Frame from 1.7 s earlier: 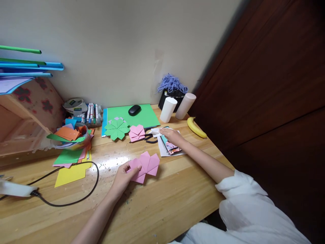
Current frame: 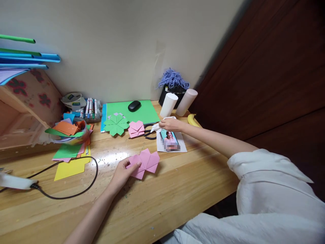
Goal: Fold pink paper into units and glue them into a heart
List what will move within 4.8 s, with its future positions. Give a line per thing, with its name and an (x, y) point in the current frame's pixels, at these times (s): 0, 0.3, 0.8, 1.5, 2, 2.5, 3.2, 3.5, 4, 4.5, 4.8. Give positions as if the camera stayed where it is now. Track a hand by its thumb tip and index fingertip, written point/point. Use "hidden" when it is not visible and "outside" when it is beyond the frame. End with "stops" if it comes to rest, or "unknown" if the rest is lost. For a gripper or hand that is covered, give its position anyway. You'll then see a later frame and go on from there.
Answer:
white tissue: (157, 127) (164, 133) (178, 147) (193, 126) (184, 126) stops
smartphone: (169, 140) (169, 140) (169, 140) (169, 140) (176, 138) (176, 140) (174, 140) (174, 140) (172, 139) (173, 138) (174, 138)
right hand: (162, 127)/(163, 129) (175, 125)/(175, 127) (174, 155)/(179, 146) (191, 132)/(189, 127) (178, 140)/(186, 140) (177, 138)/(185, 139) (184, 129)/(178, 127) (181, 134)/(181, 127) (170, 129)/(166, 125) (181, 129)/(175, 127) (181, 131)/(175, 129)

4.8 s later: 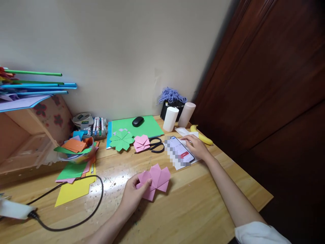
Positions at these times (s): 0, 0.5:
right hand: (187, 141)/(181, 140) (190, 158)/(188, 148)

